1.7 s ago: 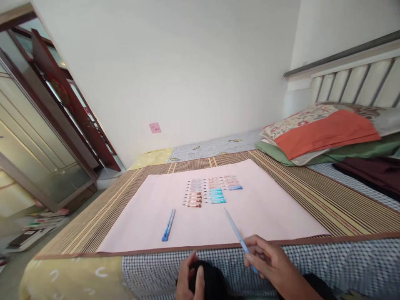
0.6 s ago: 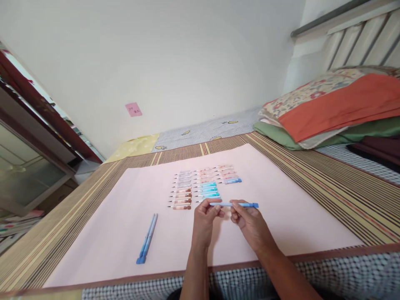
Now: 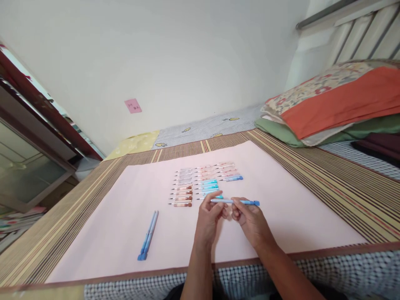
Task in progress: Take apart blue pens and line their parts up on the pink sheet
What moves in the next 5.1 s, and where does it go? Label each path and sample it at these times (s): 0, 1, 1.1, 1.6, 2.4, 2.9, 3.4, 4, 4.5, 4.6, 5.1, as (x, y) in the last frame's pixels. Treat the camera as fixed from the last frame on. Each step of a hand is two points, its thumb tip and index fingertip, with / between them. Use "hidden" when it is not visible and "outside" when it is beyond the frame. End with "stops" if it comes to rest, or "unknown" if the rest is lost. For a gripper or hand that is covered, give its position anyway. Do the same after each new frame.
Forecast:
blue pen: (234, 202) (235, 204) (235, 204) (245, 204) (213, 214) (208, 212) (207, 212) (207, 212) (212, 214) (213, 214) (211, 212)
thin white pen refill: hidden hidden hidden (216, 195) (232, 205) (224, 199) (229, 201) (242, 196) (234, 204) (229, 204) (235, 188)
pale blue pen barrel: hidden hidden hidden (206, 198) (221, 203) (215, 200) (216, 200) (214, 198) (221, 204) (226, 204) (233, 189)
left hand: (223, 200)/(222, 196) (217, 197)/(217, 204) (214, 195)/(215, 206) (206, 194)/(207, 203) (214, 196)/(221, 212) (208, 193)/(213, 206) (209, 193)/(212, 204) (206, 191)/(210, 203) (217, 197)/(215, 206) (220, 199)/(217, 205) (217, 196)/(220, 200)
right hand: (233, 200)/(233, 204) (232, 202)/(232, 203) (232, 202)/(232, 203) (237, 200)/(235, 198) (215, 211)/(213, 223) (220, 210)/(221, 220) (236, 200)/(234, 203) (244, 199)/(242, 196) (231, 204)/(232, 198) (230, 205)/(227, 200) (237, 191)/(235, 190)

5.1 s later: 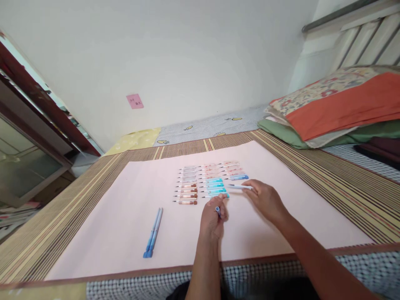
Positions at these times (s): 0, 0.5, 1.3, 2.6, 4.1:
thin white pen refill: (242, 187) (243, 180) (243, 179) (236, 180) (237, 181)
right hand: (244, 190)/(241, 189) (247, 182)/(245, 183) (245, 181)/(246, 181) (242, 181)/(242, 185) (244, 184)/(244, 187)

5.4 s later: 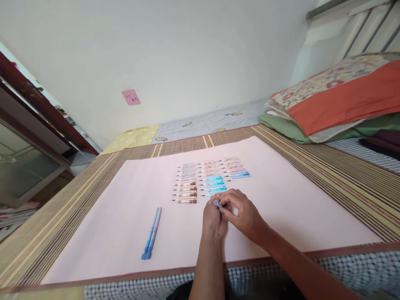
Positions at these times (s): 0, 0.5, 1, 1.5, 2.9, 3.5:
blue pen: (218, 204) (234, 197) (239, 196) (238, 196) (239, 180) (238, 180)
left hand: (225, 196)/(223, 199) (224, 190)/(227, 194) (232, 194)/(228, 193) (233, 196)/(230, 195) (233, 191)/(228, 194) (233, 192)/(229, 195)
right hand: (224, 207)/(222, 207) (236, 196)/(236, 199) (243, 195)/(240, 192) (242, 197)/(238, 195) (245, 180)/(241, 181) (244, 179)/(241, 182)

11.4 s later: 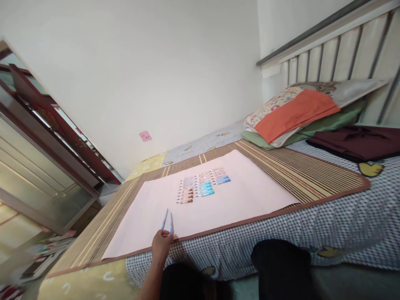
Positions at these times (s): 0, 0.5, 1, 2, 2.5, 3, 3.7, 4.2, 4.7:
blue pen: (171, 225) (180, 222) (197, 196) (215, 187) (218, 186) (219, 185) (219, 187) (219, 187) (226, 184)
left hand: (173, 233)/(170, 234) (181, 231)/(177, 232) (198, 204)/(194, 205) (204, 186)/(206, 187) (210, 185)/(212, 189) (209, 185)/(211, 187) (203, 183)/(211, 193) (205, 184)/(210, 190) (203, 186)/(204, 193)

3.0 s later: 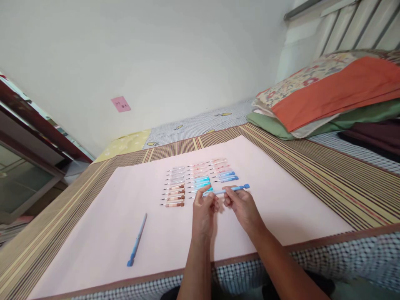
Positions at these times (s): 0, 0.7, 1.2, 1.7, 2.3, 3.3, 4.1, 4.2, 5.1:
blue pen: (227, 190) (226, 192) (226, 192) (237, 189) (212, 201) (213, 224) (213, 225) (214, 225) (210, 222)
thin white pen refill: hidden hidden hidden (218, 190) hidden (221, 191) (241, 184) (234, 192) (230, 183)
pale blue pen barrel: hidden hidden hidden (206, 193) hidden (211, 193) (212, 194) (215, 195) (229, 185)
left hand: (213, 190)/(213, 190) (202, 186)/(211, 198) (206, 188)/(210, 194) (202, 189)/(201, 197) unknown
right hand: (225, 186)/(224, 195) (222, 188)/(221, 195) (222, 188)/(221, 195) (225, 188)/(223, 187) (212, 200)/(207, 198) (223, 187)/(224, 187) (235, 184)/(233, 183) (228, 191)/(224, 188) (238, 182)/(234, 181)

